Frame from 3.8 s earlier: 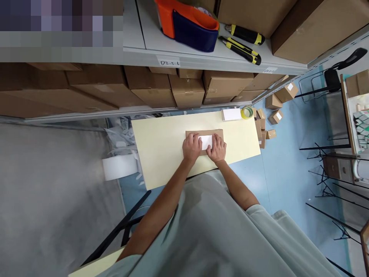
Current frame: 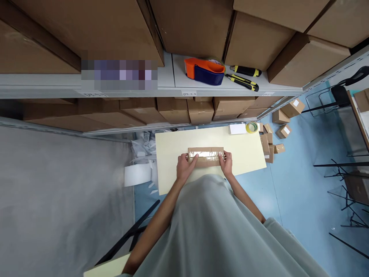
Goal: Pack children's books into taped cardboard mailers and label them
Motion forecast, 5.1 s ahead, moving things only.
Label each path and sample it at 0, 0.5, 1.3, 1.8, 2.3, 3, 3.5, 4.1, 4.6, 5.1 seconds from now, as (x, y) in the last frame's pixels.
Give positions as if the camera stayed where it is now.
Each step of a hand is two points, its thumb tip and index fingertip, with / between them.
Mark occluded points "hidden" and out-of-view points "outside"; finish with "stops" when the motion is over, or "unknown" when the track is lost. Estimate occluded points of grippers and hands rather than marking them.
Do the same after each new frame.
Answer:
left hand: (197, 155)/(190, 155) (201, 153)/(191, 154) (200, 154)/(192, 154) (198, 175)/(191, 162) (194, 164)/(191, 157) (209, 177)/(209, 160) (210, 172)/(208, 157) (199, 166)/(188, 159) (198, 163)/(193, 162) (206, 171)/(192, 162)
right hand: (220, 154)/(222, 151) (220, 153)/(222, 150) (212, 152)/(223, 145) (217, 169)/(225, 159) (223, 156)/(223, 153) (209, 164)/(210, 153) (215, 169)/(212, 158) (223, 164)/(221, 157) (225, 156)/(226, 158) (224, 161)/(227, 154)

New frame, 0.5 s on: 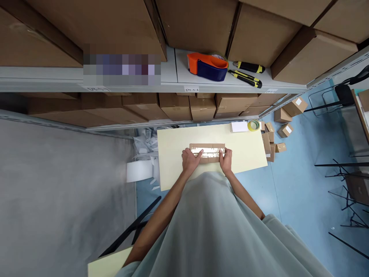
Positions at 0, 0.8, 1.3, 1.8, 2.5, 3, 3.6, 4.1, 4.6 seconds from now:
left hand: (202, 150)/(193, 151) (201, 151)/(193, 151) (199, 172)/(192, 159) (195, 161)/(192, 155) (210, 174)/(211, 157) (211, 170)/(209, 154) (200, 164)/(189, 157) (199, 160)/(194, 159) (207, 168)/(194, 159)
right hand: (221, 151)/(223, 148) (213, 149)/(224, 142) (219, 167)/(226, 157) (225, 153)/(224, 150) (210, 161)/(211, 150) (216, 166)/(213, 155) (224, 162)/(222, 154) (226, 153)/(227, 156) (225, 159)/(228, 152)

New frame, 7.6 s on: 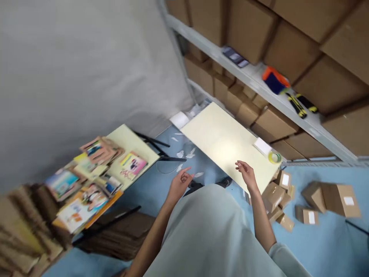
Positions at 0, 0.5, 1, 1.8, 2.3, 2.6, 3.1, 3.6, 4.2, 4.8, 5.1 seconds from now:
white children's book with orange title: (82, 208) (82, 208) (82, 208) (85, 207) (91, 209) (95, 210) (84, 206) (80, 207) stops
pink and yellow children's book: (133, 165) (133, 165) (133, 165) (133, 165) (133, 165) (133, 165) (133, 165) (133, 165) (128, 166) (126, 166) (125, 168)
left hand: (193, 174)/(191, 168) (84, 213)/(91, 205) (45, 236)/(57, 231) (81, 216)/(89, 217) (76, 216)/(88, 217) (72, 225)/(88, 221) (45, 229)/(71, 222) (79, 207)/(93, 207) (123, 171)/(122, 172) stops
right hand: (238, 163)/(236, 162) (124, 171)/(136, 168) (71, 192)/(84, 189) (62, 204)/(61, 203) (79, 203)/(78, 199) (83, 204)/(83, 206) (74, 202)/(77, 199) (98, 170)/(104, 169) (132, 163)/(134, 163) (135, 164)/(135, 165) (137, 164)/(137, 165)

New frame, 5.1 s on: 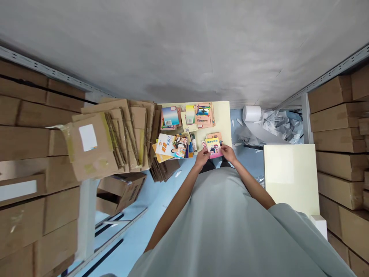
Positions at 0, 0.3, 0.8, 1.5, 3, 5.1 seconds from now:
pink and yellow children's book: (214, 148) (216, 148) (224, 150) (214, 148) (207, 149) (207, 149)
flattened cardboard box with white label: (91, 146) (91, 146) (91, 146) (91, 146) (91, 146) (76, 158)
left hand: (212, 152)/(210, 151) (211, 152)/(212, 150) (218, 154)/(221, 150) (207, 154)/(211, 151) (100, 186)/(103, 182) unknown
right hand: (220, 149)/(219, 149) (220, 150)/(220, 150) (227, 155)/(228, 153) (216, 154)/(219, 152) (151, 160)/(148, 159) (97, 174)/(98, 160)

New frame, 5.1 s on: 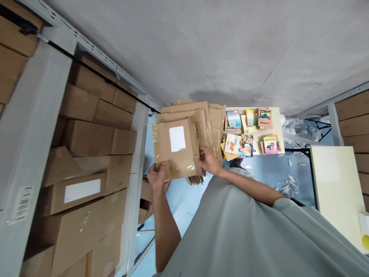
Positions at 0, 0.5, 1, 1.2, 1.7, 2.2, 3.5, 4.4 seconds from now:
flattened cardboard box with white label: (176, 148) (179, 145) (181, 141) (182, 141) (187, 143) (195, 137) (187, 139) (187, 139)
right hand: (199, 161)/(197, 149) (199, 156)/(200, 152) (200, 152)/(202, 144) (202, 153)/(202, 146) (210, 148)/(211, 149) (219, 138)/(220, 138) (250, 142)/(247, 136) (254, 156)/(253, 154)

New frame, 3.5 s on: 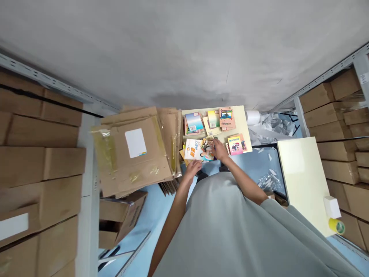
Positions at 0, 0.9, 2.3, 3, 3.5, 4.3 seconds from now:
white children's book with orange title: (199, 149) (211, 154) (346, 194) (359, 186) (360, 174) outside
left hand: (203, 160)/(200, 160) (208, 161)/(205, 165) (322, 185)/(311, 179) (332, 177)/(319, 173) (333, 168)/(321, 166) (341, 172)/(327, 168)
right hand: (212, 147)/(209, 140) (217, 161)/(216, 159) (329, 194)/(319, 187) (343, 190)/(331, 184) (343, 180)/(332, 177) (355, 184)/(340, 179)

